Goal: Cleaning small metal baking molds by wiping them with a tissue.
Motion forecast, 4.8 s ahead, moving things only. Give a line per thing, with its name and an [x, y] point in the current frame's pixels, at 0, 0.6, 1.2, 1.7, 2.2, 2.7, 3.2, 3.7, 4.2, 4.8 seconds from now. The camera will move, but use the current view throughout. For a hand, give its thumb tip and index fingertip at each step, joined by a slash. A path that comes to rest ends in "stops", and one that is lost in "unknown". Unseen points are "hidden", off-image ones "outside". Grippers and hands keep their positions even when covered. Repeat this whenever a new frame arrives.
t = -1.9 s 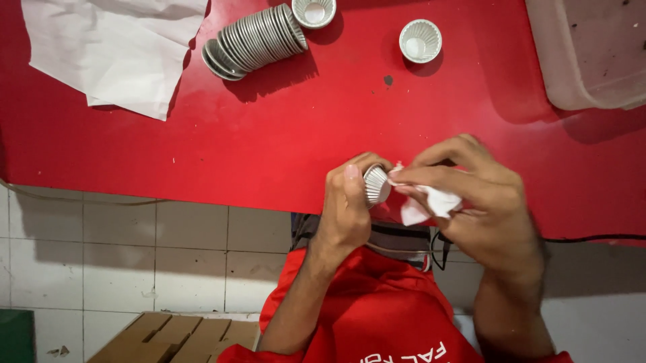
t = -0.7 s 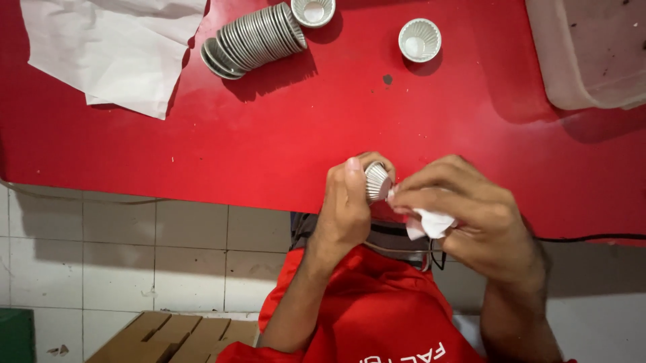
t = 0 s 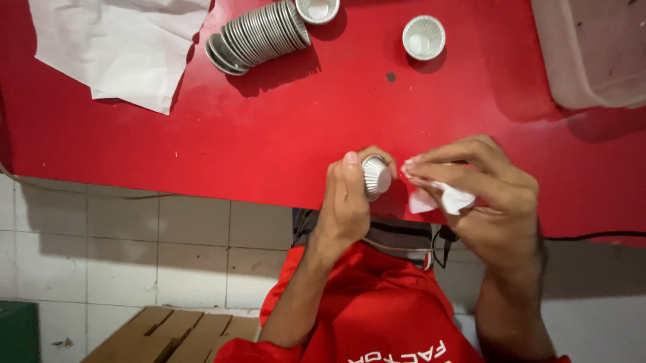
small fluted metal baking mold: [376, 176] [359, 168] [351, 166] [359, 170] [362, 175] [352, 176] [356, 180] stops
crumpled white tissue: [440, 197] [415, 213] [392, 208] [402, 198] [405, 179] [397, 182] [417, 194] [403, 194] [411, 189] [407, 210]
left hand: [354, 151]/[394, 182] [330, 146]/[381, 165] [320, 145]/[373, 161] [327, 150]/[373, 151] [331, 154]/[372, 159] [320, 153]/[365, 160] [327, 156]/[376, 164] [332, 157]/[373, 170] [335, 156]/[375, 170] [327, 156]/[365, 164]
right hand: [406, 183]/[409, 167] [416, 198]/[390, 198] [366, 206]/[363, 192] [379, 182]/[384, 173] [377, 161]/[383, 155] [372, 173]/[373, 161] [387, 181]/[388, 172] [381, 184]/[375, 162] [386, 176]/[389, 167] [387, 198]/[385, 186]

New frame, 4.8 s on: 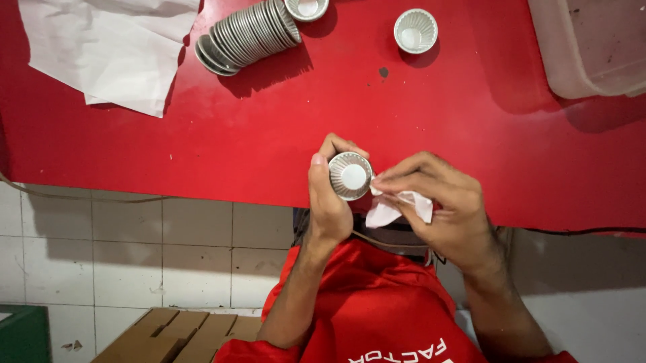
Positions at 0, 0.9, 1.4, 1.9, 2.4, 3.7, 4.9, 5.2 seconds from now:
small fluted metal baking mold: [350, 175] [345, 169] [349, 169] [347, 170] [348, 168] [347, 168] [339, 168] [339, 170]
crumpled white tissue: [400, 207] [389, 195] [395, 185] [398, 189] [399, 186] [403, 187] [385, 205] [382, 199]
left hand: [318, 155]/[358, 161] [316, 155]/[351, 153] [321, 156]/[354, 151] [317, 157]/[349, 151] [318, 158]/[356, 151] [314, 159]/[343, 154] [313, 157]/[339, 151] [310, 161]/[335, 154]
right hand: [380, 195]/[377, 183] [370, 176]/[368, 172] [374, 167]/[376, 162] [381, 172]/[386, 166] [380, 168]/[385, 164] [386, 167]/[386, 166] [358, 188]/[356, 184] [359, 181]/[357, 177]

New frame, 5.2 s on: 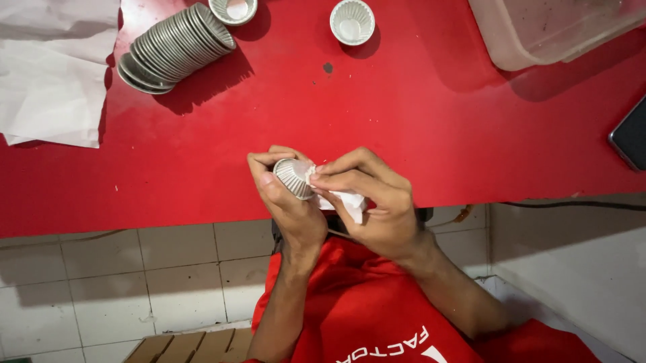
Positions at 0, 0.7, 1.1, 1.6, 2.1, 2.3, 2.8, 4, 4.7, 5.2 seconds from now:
small fluted metal baking mold: [295, 177] [302, 178] [299, 176] [298, 177] [305, 179] [305, 180] [310, 172] stops
crumpled white tissue: [340, 202] [347, 205] [347, 217] [345, 213] [348, 206] [348, 209] [357, 202] [346, 208] [351, 190] [353, 202]
left hand: [262, 174]/[290, 161] [275, 175]/[300, 161] [271, 174]/[299, 161] [267, 175]/[297, 162] [280, 177]/[304, 165] [282, 178]/[302, 167] [284, 169]/[303, 158] stops
right hand: [315, 186]/[311, 183] [323, 186]/[319, 185] [322, 198]/[313, 197] [319, 193]/[315, 193] [325, 184]/[319, 182] [330, 189]/[320, 189] [336, 184]/[328, 181] [335, 191]/[317, 190] [345, 168]/[323, 170] [339, 181]/[323, 185]

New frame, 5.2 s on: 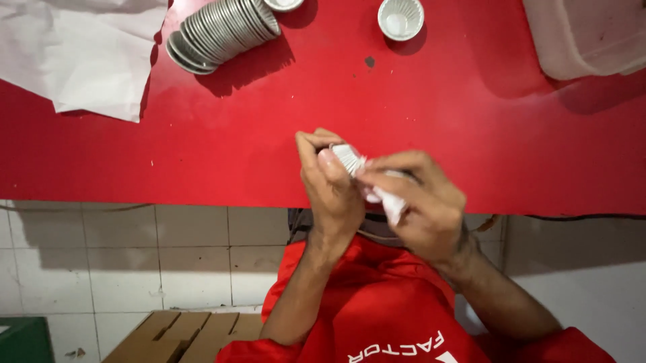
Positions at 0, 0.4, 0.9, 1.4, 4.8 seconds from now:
small fluted metal baking mold: [347, 160] [343, 164] [348, 165] [345, 161] [382, 168]
crumpled white tissue: [388, 199] [386, 200] [392, 187] [385, 203] [422, 193]
left hand: [323, 155]/[336, 151] [320, 159]/[337, 152] [323, 156]/[339, 151] [324, 157]/[336, 151] outside
right hand: [375, 176]/[359, 178] [372, 175]/[357, 178] [373, 165]/[366, 165] [363, 179]/[349, 181] [396, 182]/[395, 144]

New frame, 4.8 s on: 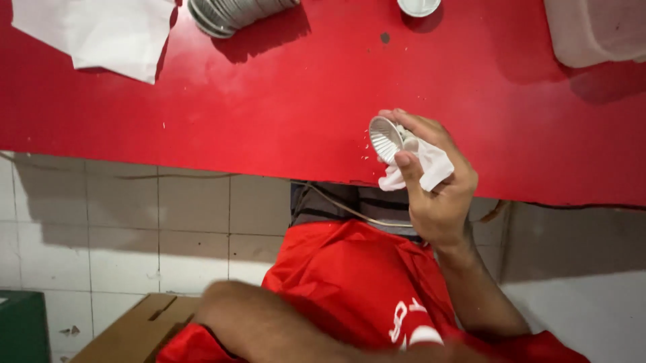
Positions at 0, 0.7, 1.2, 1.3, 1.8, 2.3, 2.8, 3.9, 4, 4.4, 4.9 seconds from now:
small fluted metal baking mold: [387, 139] [375, 149] [367, 144] [369, 143] [373, 142] [358, 132] [359, 136] [356, 134] [361, 139] stops
crumpled white tissue: [424, 164] [404, 168] [386, 171] [394, 157] [409, 146] [395, 167] [399, 153] [399, 159] [402, 147] [402, 144] [402, 141]
left hand: [450, 329]/[462, 324] [379, 169]/[370, 124] [372, 166]/[359, 118] [371, 164]/[360, 116] [375, 165]/[368, 114] [369, 154]/[350, 103] [374, 161]/[356, 105] [369, 161]/[359, 105] [371, 162]/[361, 107] [371, 162]/[361, 106] [367, 165]/[355, 109]
right hand: [400, 152]/[400, 117] [385, 160]/[382, 124] [375, 153]/[365, 121] [375, 142]/[366, 113] [383, 128]/[377, 118] [374, 142]/[382, 139] [377, 132]/[381, 129] [375, 132]/[382, 129] [375, 124]/[380, 123] [377, 120]/[379, 117] [375, 117]/[372, 113]

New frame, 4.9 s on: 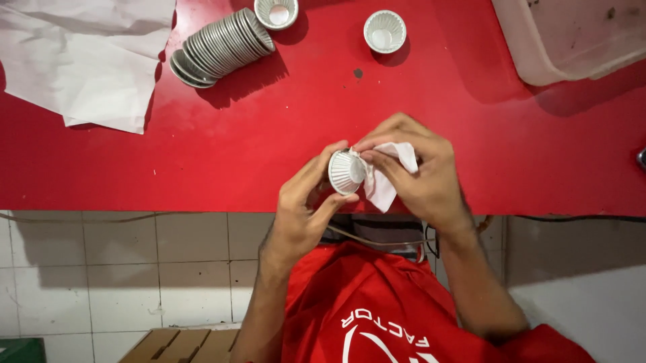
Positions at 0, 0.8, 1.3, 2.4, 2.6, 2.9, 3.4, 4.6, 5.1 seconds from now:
crumpled white tissue: [387, 171] [386, 181] [378, 197] [366, 173] [368, 159] [377, 156] [387, 188] [380, 203] [388, 180]
right hand: [358, 150]/[356, 147] [364, 159]/[366, 157] [349, 171]/[351, 168] [338, 161]/[333, 150] [339, 155]/[334, 144] [344, 151]/[346, 150] [362, 170]/[364, 161] [348, 183]/[353, 179] [364, 162]/[365, 157]

